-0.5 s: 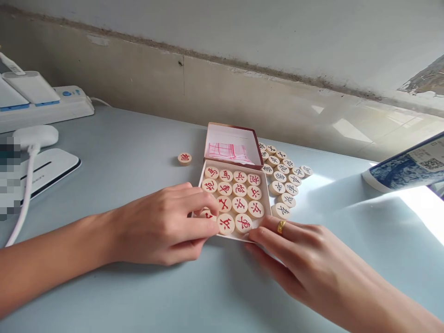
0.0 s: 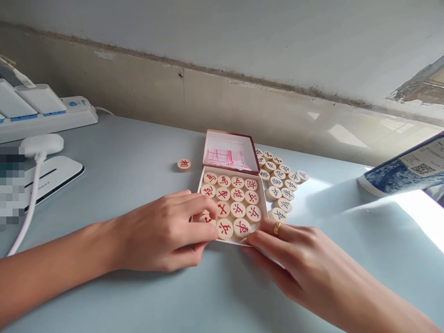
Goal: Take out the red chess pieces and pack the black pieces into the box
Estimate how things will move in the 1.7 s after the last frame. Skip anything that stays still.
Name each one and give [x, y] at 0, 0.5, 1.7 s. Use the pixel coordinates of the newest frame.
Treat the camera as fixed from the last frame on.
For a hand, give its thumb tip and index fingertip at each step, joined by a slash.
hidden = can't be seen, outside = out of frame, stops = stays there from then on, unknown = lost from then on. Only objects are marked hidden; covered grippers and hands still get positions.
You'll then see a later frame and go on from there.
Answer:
round chess piece with red 仕 character: [206, 221] [207, 220] [234, 262]
left hand: [203, 232]/[209, 243] [202, 230]/[213, 244] [209, 282]/[231, 295]
right hand: [252, 243]/[250, 254] [249, 242]/[246, 253] [234, 274]/[242, 293]

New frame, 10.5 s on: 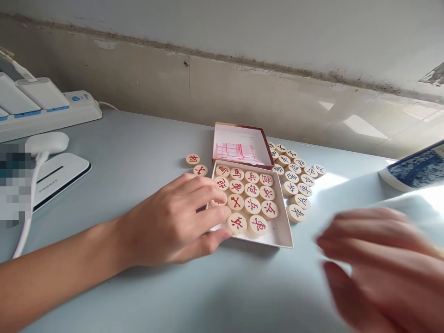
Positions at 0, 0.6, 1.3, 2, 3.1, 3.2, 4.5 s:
round chess piece with red 帥 character: hidden hidden hidden [220, 209] [254, 262] [256, 263] [259, 284]
left hand: [224, 223]/[225, 218] [224, 228]/[223, 228] [228, 245]/[221, 223] [228, 253]/[225, 225] [244, 281]/[253, 297] [247, 290]/[252, 297] [256, 299]/[258, 276]

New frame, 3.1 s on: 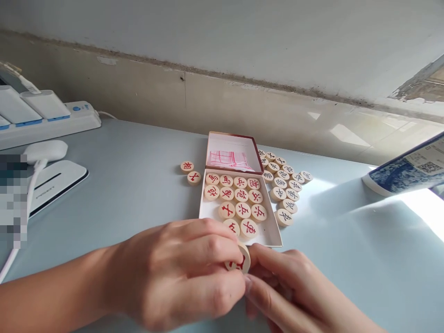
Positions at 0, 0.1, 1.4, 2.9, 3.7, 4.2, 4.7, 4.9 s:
open cardboard chess box: [236, 206] [236, 206] [236, 206] [236, 206] [238, 194] [236, 188] stops
round chess piece with red 帥 character: [238, 260] [239, 261] [240, 277] [177, 168] [172, 172] stops
round chess piece with red 車 character: [249, 228] [249, 228] [249, 228] [249, 228] [243, 215] [245, 208] [243, 206] [246, 199]
left hand: [228, 278]/[239, 296] [230, 285]/[237, 295] [238, 293]/[242, 274] [178, 174]/[180, 168] [212, 220]/[214, 224] [214, 217]/[215, 221] [211, 215]/[214, 219] [212, 215]/[217, 216]
right hand: [244, 272]/[242, 298] [244, 270]/[246, 302] [261, 280]/[245, 278] [259, 251]/[230, 231] [252, 235]/[224, 218] [247, 228]/[235, 219] [239, 227]/[232, 214] [244, 229]/[239, 206]

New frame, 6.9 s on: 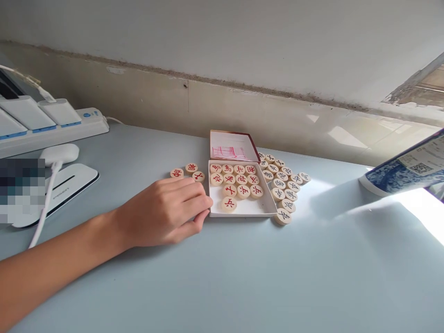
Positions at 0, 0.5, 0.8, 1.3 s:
left hand: [202, 205]/[204, 214] [204, 207]/[205, 218] [205, 209]/[209, 217] [204, 216]/[211, 220]

